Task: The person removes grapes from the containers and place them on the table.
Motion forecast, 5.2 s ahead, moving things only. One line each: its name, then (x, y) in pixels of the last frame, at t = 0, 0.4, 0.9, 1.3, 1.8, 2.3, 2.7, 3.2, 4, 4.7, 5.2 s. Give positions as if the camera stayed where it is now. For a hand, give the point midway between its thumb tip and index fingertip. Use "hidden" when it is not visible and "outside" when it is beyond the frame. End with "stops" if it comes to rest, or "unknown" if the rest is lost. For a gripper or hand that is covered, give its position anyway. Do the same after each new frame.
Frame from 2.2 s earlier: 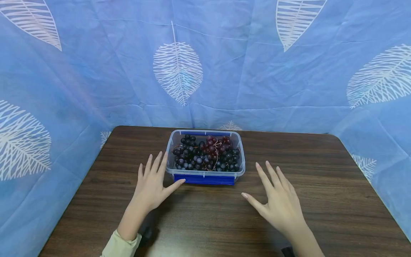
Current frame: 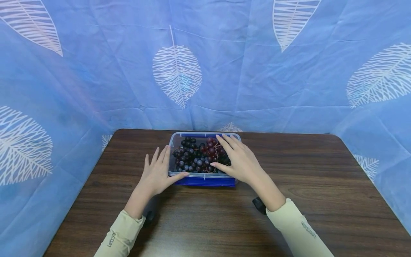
bunch of red grapes: (214, 151) (214, 151) (214, 151) (214, 151) (213, 151) (213, 149) (217, 146) (221, 143) (227, 137) (233, 132) (236, 129)
right hand: (219, 150) (212, 149) (210, 147) (213, 151) (212, 151) (214, 148) (217, 144) (221, 140) (228, 134) (234, 127) (238, 124)

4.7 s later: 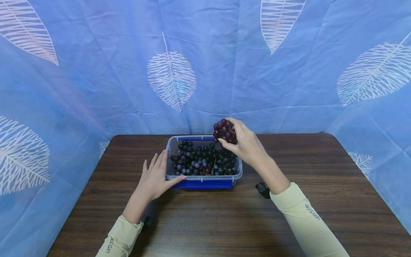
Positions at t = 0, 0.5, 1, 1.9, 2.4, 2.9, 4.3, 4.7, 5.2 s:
bunch of red grapes: (225, 133) (229, 130) (232, 127) (243, 123) (249, 122) (255, 126) (265, 134) stops
right hand: (228, 129) (232, 125) (236, 122) (248, 116) (254, 115) (260, 119) (271, 128) stops

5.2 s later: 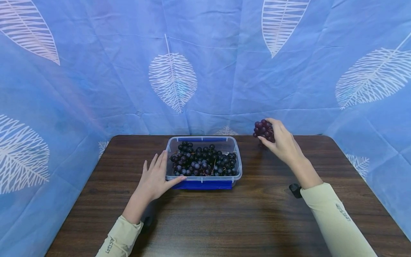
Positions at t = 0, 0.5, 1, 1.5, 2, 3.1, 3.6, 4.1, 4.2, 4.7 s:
bunch of red grapes: (265, 132) (265, 135) (265, 145) (265, 155) (266, 161) (267, 166) stops
right hand: (269, 128) (269, 132) (269, 143) (269, 154) (269, 162) (270, 175) (269, 175) (269, 174) (268, 174) (262, 169)

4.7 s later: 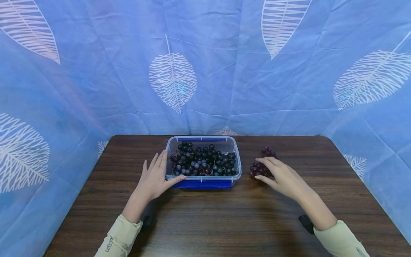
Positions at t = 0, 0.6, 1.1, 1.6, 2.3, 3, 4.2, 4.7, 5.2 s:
bunch of black grapes: (223, 166) (223, 166) (223, 166) (223, 166) (223, 166) (222, 167) (223, 164) (225, 161) (228, 156)
right hand: (261, 168) (246, 161) (235, 159) (228, 162) (224, 167) (223, 170) (225, 164) (228, 158) (230, 152)

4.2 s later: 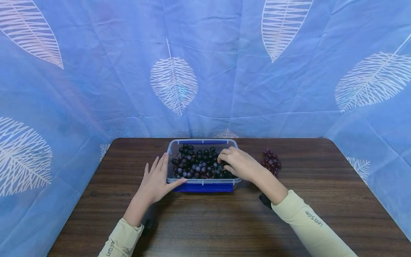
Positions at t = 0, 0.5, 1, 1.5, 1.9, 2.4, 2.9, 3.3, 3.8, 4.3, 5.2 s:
bunch of black grapes: (224, 167) (226, 163) (229, 158) (232, 155) (236, 155) (245, 157) (250, 159) (256, 160) (264, 162) (275, 165) (289, 168)
right hand: (226, 166) (229, 161) (231, 155) (235, 151) (240, 151) (251, 153) (259, 154) (266, 156) (275, 158) (285, 161) (299, 165)

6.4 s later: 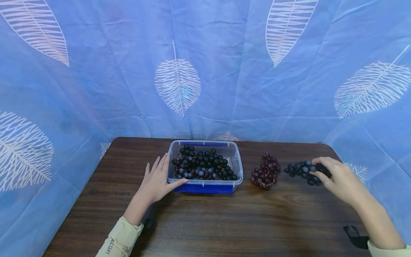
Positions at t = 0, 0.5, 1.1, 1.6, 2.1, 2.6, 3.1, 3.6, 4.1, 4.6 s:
bunch of black grapes: (307, 171) (312, 168) (315, 167) (317, 164) (317, 164) (316, 165) (315, 166) (311, 169) stops
right hand: (317, 169) (322, 166) (326, 165) (329, 164) (329, 164) (329, 164) (328, 167) (324, 170) (320, 173) (320, 173)

